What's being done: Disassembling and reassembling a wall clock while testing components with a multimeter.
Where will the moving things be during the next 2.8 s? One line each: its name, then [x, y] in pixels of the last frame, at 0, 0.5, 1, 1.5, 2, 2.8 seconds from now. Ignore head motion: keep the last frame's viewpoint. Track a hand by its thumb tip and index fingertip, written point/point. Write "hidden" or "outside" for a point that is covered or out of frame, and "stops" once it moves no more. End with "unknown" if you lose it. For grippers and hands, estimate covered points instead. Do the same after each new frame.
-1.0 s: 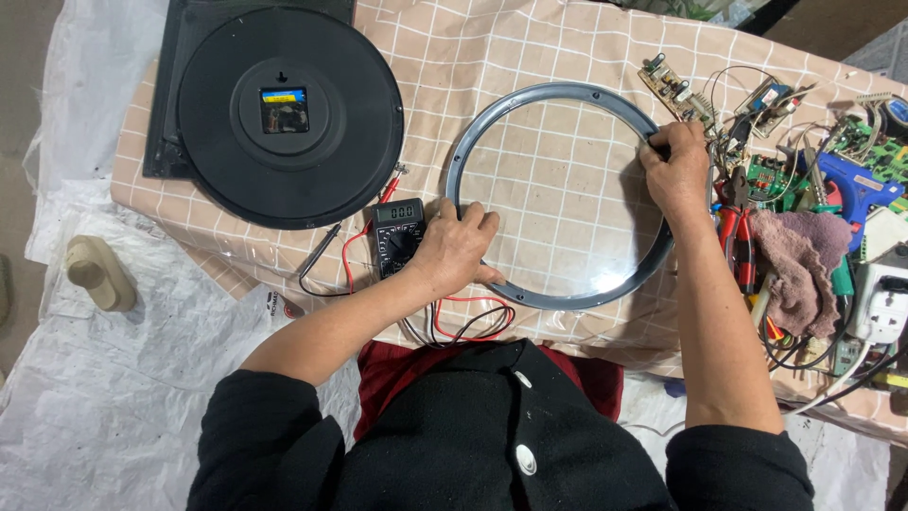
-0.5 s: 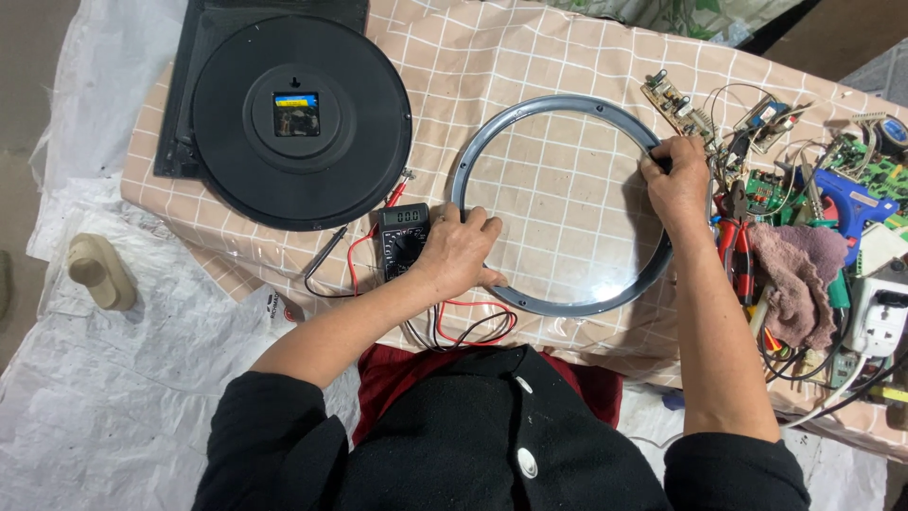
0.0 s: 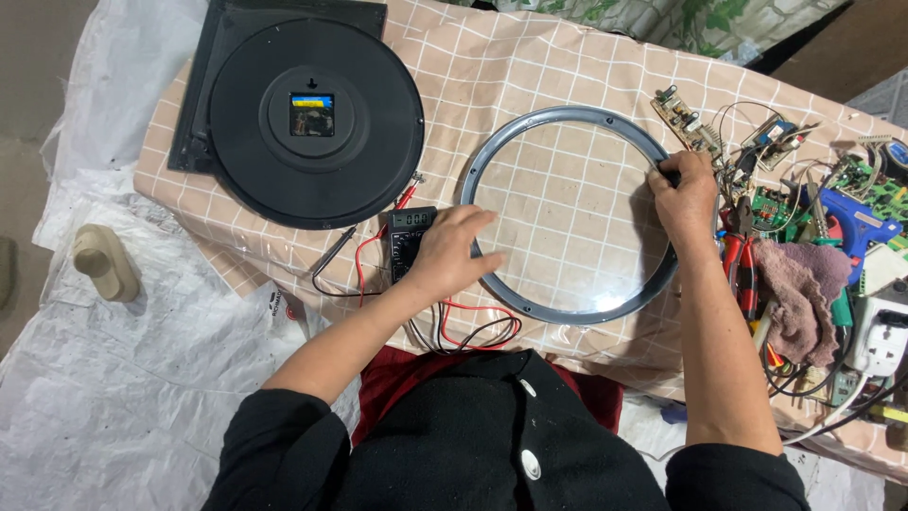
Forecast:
round black wall clock body: [315, 124] [315, 124] [315, 124] [316, 119] [338, 93] [581, 207]
left hand: [503, 255]/[496, 216] [262, 147]/[238, 126] [225, 158]/[220, 155] [237, 152]/[221, 156] [242, 125]/[224, 123] [485, 203]/[456, 211]
right hand: [652, 173]/[664, 167] [647, 147]/[657, 133] [426, 131]/[436, 101] [397, 128]/[420, 96] [454, 95]/[484, 74] [662, 239]/[673, 227]

